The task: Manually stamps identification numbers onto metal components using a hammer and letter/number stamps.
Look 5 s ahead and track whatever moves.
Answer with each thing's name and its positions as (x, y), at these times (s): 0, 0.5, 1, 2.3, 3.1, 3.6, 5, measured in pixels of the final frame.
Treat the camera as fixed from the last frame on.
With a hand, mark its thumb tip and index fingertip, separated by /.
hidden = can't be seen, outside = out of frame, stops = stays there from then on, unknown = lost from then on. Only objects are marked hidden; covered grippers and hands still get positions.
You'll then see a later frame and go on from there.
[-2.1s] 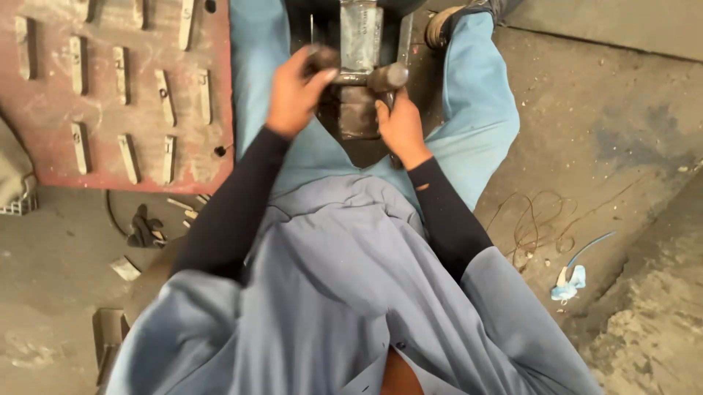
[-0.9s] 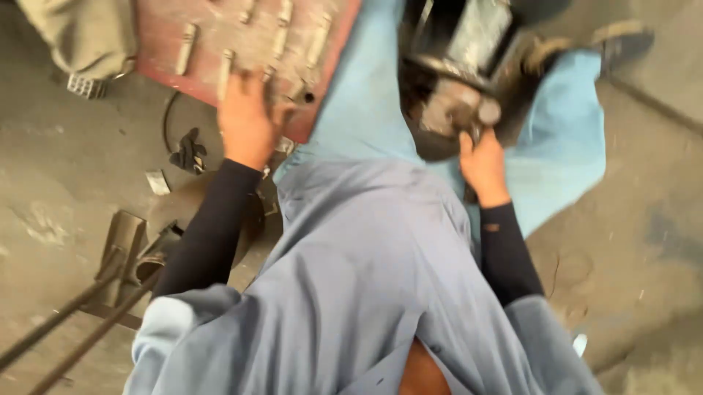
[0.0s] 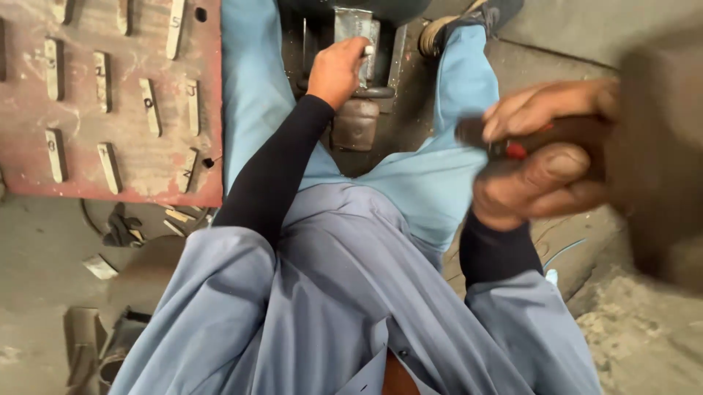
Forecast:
short-handled sledge hammer: (615, 154) (383, 127) (363, 152) (373, 146) (411, 112) (404, 101) (614, 170)
dark gas cylinder with collar: (354, 9) (354, 9) (379, 2) (399, 12) stops
steel stamp marked H: (368, 52) (167, 133) (186, 175) stops
steel stamp marked 5: (176, 27) (176, 27) (176, 27) (176, 27) (397, 35) (386, 49) (240, 45)
long steel character stamp: (123, 14) (123, 14) (123, 14) (123, 14) (123, 14) (123, 14) (396, 52)
left hand: (363, 56)/(364, 47) (183, 130)/(172, 118) (302, 34)/(302, 32) (209, 29)/(192, 10) (389, 48)/(395, 35) (376, 46)/(381, 33) (389, 58)/(396, 46)
right hand: (516, 142)/(496, 117) (378, 139)/(374, 148) (382, 25)/(392, 38) (372, 148)/(365, 153) (409, 130)/(413, 133) (390, 128)/(404, 115) (480, 103)/(473, 99)

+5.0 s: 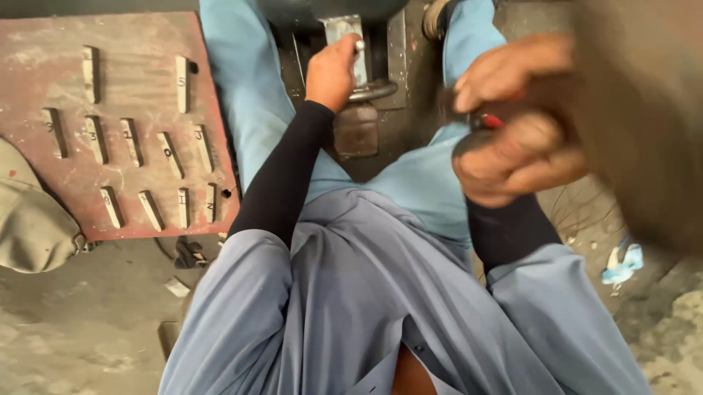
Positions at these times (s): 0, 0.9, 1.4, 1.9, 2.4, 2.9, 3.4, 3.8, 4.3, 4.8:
short-handled sledge hammer: (604, 121) (436, 71) (386, 121) (388, 125) (391, 124) (442, 54) (415, 126) (406, 120) (445, 106) (411, 97)
long steel character stamp: (359, 46) (363, 50) (279, 10) (164, 68) stops
long steel character stamp: (90, 75) (90, 75) (90, 75) (113, 36) (379, 36) (374, 60) (293, 57) (217, 54) (106, 50) (106, 50)
steel stamp marked 8: (111, 206) (111, 206) (111, 206) (111, 206) (111, 206) (111, 206) (111, 206) (136, 190) (380, 43) (316, 30)
short steel character stamp: (151, 210) (151, 210) (151, 210) (151, 210) (151, 210) (151, 210) (151, 210) (151, 210) (151, 210) (200, 168)
left hand: (355, 53)/(357, 40) (359, 58)/(361, 47) (279, 40)/(268, 15) (163, 70)/(152, 53) (377, 46)/(376, 32) (365, 61)/(372, 45) (133, 125)/(111, 110) (169, 193)/(153, 179) (380, 55)/(380, 42) (308, 63)/(306, 47)
right hand: (417, 82)/(417, 78) (418, 109)/(429, 121) (382, 146)/(396, 134) (388, 145)/(400, 131) (392, 145)/(405, 133) (429, 90)/(436, 81) (402, 146)/(416, 129) (399, 141)/(409, 126) (432, 132)/(438, 135) (400, 127)/(412, 116)

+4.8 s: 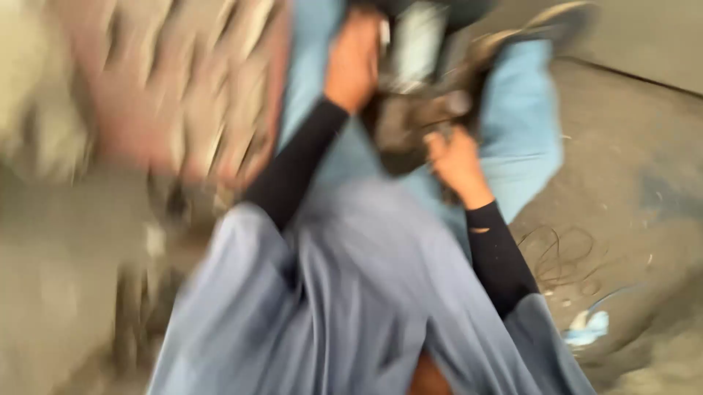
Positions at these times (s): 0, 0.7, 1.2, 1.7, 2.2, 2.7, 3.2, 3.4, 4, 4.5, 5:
short-handled sledge hammer: (444, 114) (427, 133) (612, 142) (428, 136) (429, 131) (585, 99) (410, 136) (428, 165) stops
dark gas cylinder with collar: (428, 11) (428, 11) (428, 11) (428, 11) (428, 11) (428, 11) (428, 11) (428, 11) outside outside outside
steel stamp marked 8: (383, 31) (154, 120) stops
short steel character stamp: (241, 126) (339, 82) (423, 64) (303, 124) (192, 179) stops
steel stamp marked J: (263, 106) (263, 106) (263, 106) (263, 106) (330, 59) (425, 57) (300, 34) (274, 148) stops
left hand: (366, 59)/(370, 43) (343, 92)/(339, 76) (421, 71)/(427, 59) (203, 102)/(195, 84) (331, 86)/(328, 55) (422, 65)/(427, 54) (308, 63)/(305, 29) (272, 99)/(256, 72) (501, 28)/(483, 26) outside outside
right hand: (430, 137)/(441, 131) (416, 146)/(426, 148) (562, 138)/(537, 137) (418, 151)/(433, 145) (421, 146)/(431, 146) (540, 102)/(525, 117) (408, 132)/(405, 142) (432, 106)/(439, 117) (487, 36)/(482, 34) outside outside

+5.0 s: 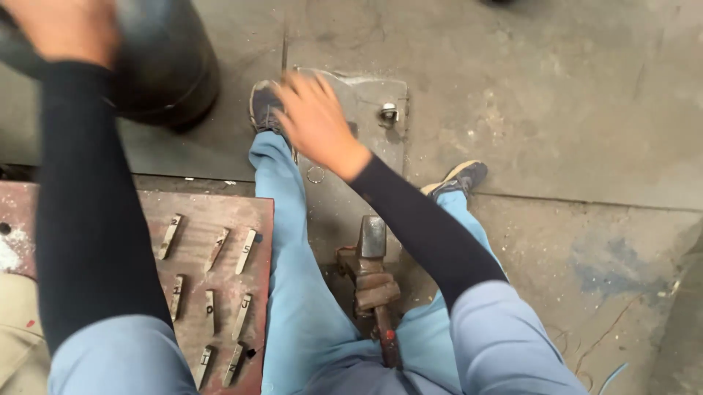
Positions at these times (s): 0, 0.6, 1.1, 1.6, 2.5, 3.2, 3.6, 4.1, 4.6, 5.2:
dark gas cylinder with collar: (137, 55) outside stops
left hand: (82, 7)/(77, 13) (261, 152)/(256, 146) (340, 321)/(371, 311) (358, 317)/(378, 310) (373, 311)/(380, 306) (377, 314)/(381, 311) (378, 314)/(381, 308) (376, 318)/(380, 312) stops
right hand: (282, 113)/(279, 83) (408, 279)/(406, 274) (413, 293)/(409, 285) (418, 289)/(414, 281) (415, 293)/(414, 288) (416, 295)/(413, 295) (415, 293)/(412, 293) (413, 296)/(411, 292) (409, 298)/(408, 295) (409, 302)/(408, 298)

